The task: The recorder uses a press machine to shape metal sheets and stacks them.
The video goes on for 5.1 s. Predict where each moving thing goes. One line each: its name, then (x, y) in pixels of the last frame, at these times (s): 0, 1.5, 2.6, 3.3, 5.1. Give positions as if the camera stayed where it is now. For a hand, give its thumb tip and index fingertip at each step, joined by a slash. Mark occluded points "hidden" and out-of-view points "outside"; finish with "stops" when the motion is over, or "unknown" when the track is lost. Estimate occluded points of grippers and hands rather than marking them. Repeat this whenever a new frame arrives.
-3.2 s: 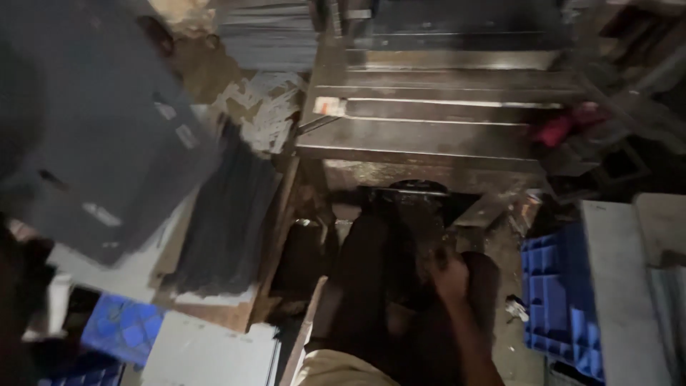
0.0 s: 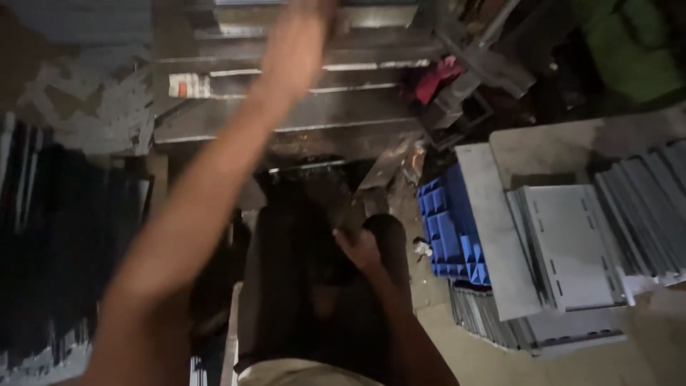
gray slotted metal sheet: hidden (313, 5) (377, 198) (580, 230) hidden
left hand: (337, 51)/(335, 23) (337, 233)/(335, 232) (329, 230)/(324, 235) (333, 232)/(326, 242) unknown
right hand: (335, 232)/(345, 233) (346, 217)/(342, 220) (401, 241)/(397, 222) (552, 235)/(570, 229) (327, 226)/(333, 224)

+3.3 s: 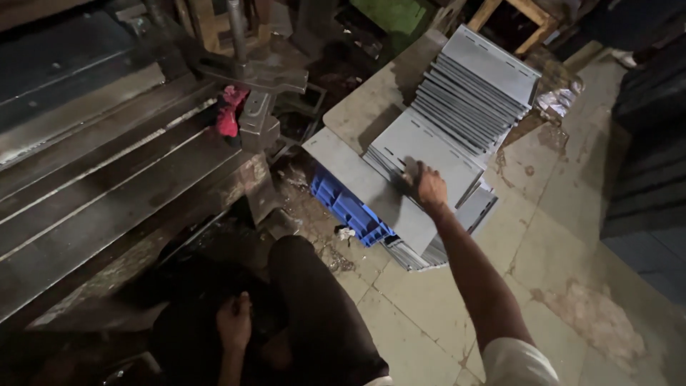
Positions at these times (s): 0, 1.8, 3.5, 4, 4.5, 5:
right hand: (411, 176)/(420, 163) (236, 294)/(242, 286) (242, 288)/(242, 280) (242, 291)/(244, 284) (241, 299)/(260, 305) (257, 288)/(257, 289)

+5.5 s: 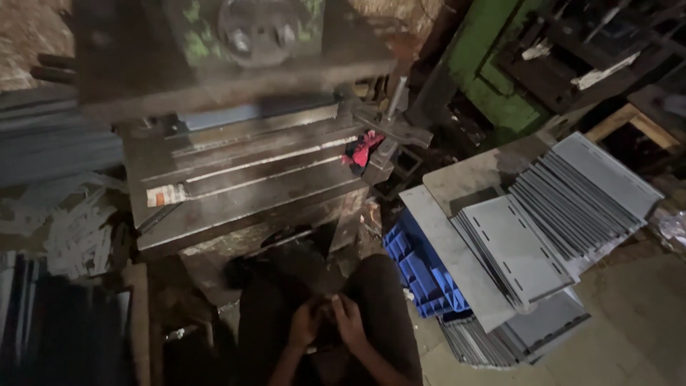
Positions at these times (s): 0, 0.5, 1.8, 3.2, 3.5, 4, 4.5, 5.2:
gray slotted metal sheet: (257, 110) (257, 110) (485, 236) hidden hidden hidden hidden hidden
left hand: (322, 308)/(325, 295) (321, 310)/(318, 304) (320, 318)/(317, 312) outside outside outside outside outside
right hand: (335, 296)/(325, 299) (306, 253)/(306, 244) (495, 260)/(483, 240) (303, 317)/(311, 311) (308, 308)/(313, 302) (308, 309)/(316, 307) (310, 312)/(320, 314) (313, 312)/(317, 306)

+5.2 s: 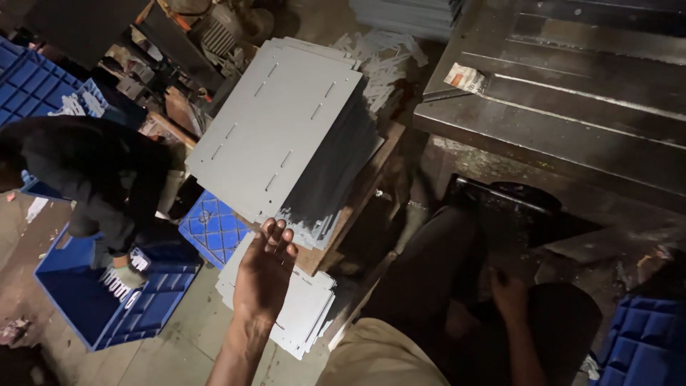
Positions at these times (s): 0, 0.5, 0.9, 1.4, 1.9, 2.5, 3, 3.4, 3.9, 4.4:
gray slotted metal sheet: (273, 131) (273, 131) (273, 131) (276, 127) (272, 128) (286, 145) (330, 85) (633, 92) outside outside
left hand: (259, 233)/(273, 224) (236, 229)/(253, 217) (236, 231)/(254, 218) (242, 219)/(258, 212) (207, 194)/(221, 191) (321, 203)/(299, 147) (301, 169)/(297, 154) (609, 133)/(600, 133) outside outside
right hand: (490, 270)/(497, 270) (489, 271)/(495, 281) (489, 270)/(496, 274) (489, 274)/(493, 285) (489, 270)/(493, 267) stops

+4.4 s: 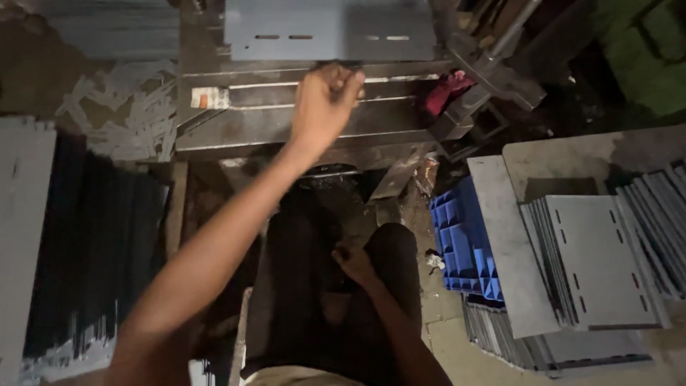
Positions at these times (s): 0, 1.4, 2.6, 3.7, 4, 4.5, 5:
gray slotted metal sheet: (330, 26) (335, 18) hidden (294, 72) (452, 203) (635, 260) (617, 257)
left hand: (349, 67)/(359, 76) (339, 36)/(331, 31) (336, 256)/(337, 260) (328, 244)/(332, 247) (324, 245)/(327, 250) (324, 245)/(332, 246) (325, 244)/(332, 247)
right hand: (333, 252)/(336, 245) (324, 259)/(328, 251) (349, 258)/(350, 259) (334, 132)/(310, 97) (445, 252)/(436, 229) (596, 267)/(603, 247) (547, 251)/(571, 247)

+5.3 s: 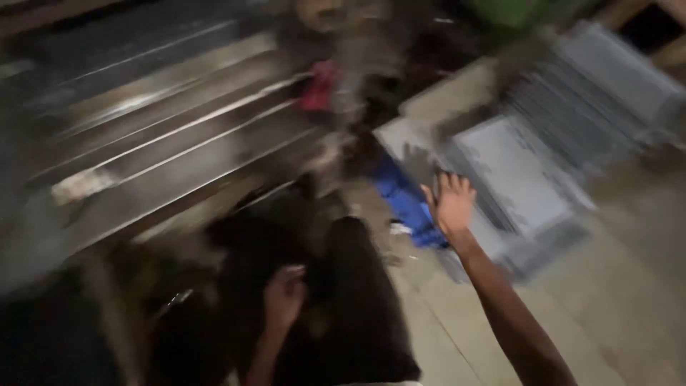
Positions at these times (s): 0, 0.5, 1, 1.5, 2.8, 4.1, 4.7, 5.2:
gray slotted metal sheet: hidden outside outside (155, 189) (172, 75) hidden (167, 48) (167, 48)
left hand: (296, 281)/(301, 271) outside outside (151, 243)/(156, 224) (219, 115)/(217, 116) unknown
right hand: (422, 189)/(440, 174) (290, 266)/(295, 253) (299, 252)/(311, 256) (302, 253)/(307, 252) (299, 257)/(300, 249) (295, 263)/(297, 257) (320, 270)/(316, 265) (320, 276)/(313, 274)

